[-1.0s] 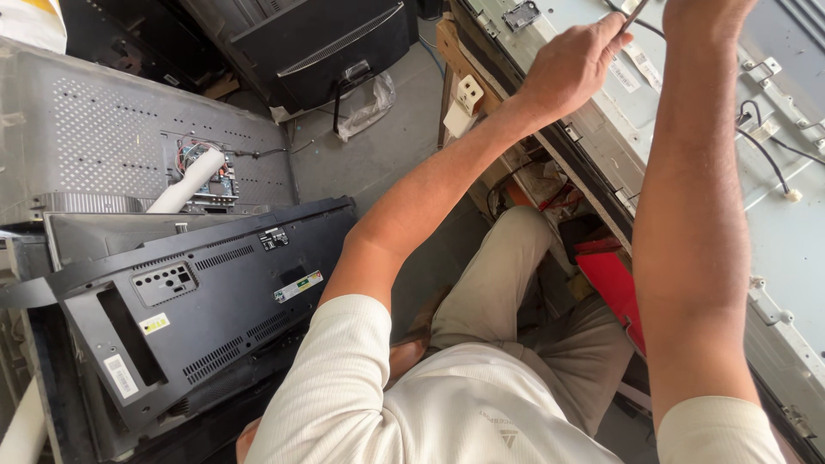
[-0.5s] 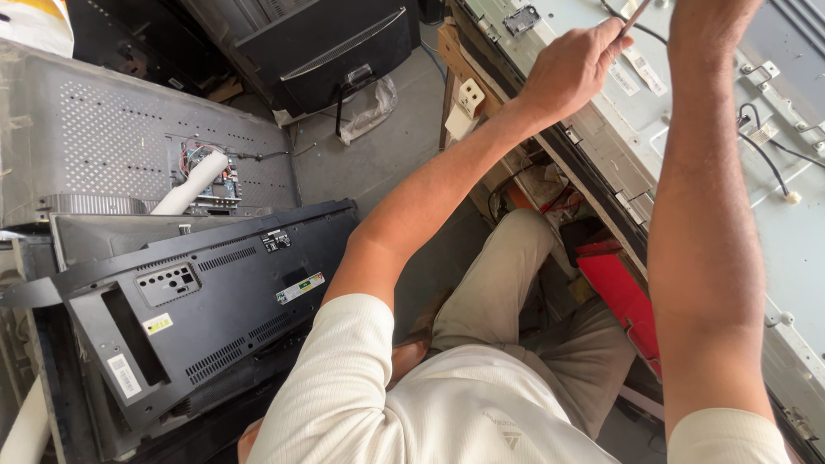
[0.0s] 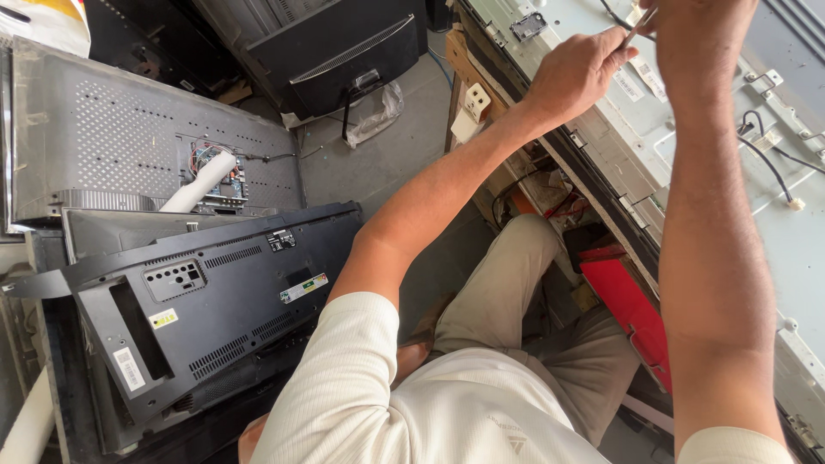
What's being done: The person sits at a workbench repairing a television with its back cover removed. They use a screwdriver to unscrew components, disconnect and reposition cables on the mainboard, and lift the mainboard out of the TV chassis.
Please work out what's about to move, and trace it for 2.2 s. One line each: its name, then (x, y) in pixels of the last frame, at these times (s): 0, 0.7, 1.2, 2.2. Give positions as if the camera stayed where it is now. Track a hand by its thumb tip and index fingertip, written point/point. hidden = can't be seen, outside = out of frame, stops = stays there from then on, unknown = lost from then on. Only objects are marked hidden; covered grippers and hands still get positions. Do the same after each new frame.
screwdriver with orange handle: (642, 21) (641, 25) (654, 9) (635, 41)
left hand: (648, 45)/(632, 50) (635, 51)/(616, 51) (631, 51)/(632, 40) (621, 61)/(608, 59)
right hand: outside outside (657, 5)/(647, 10) (635, 13)/(631, 27)

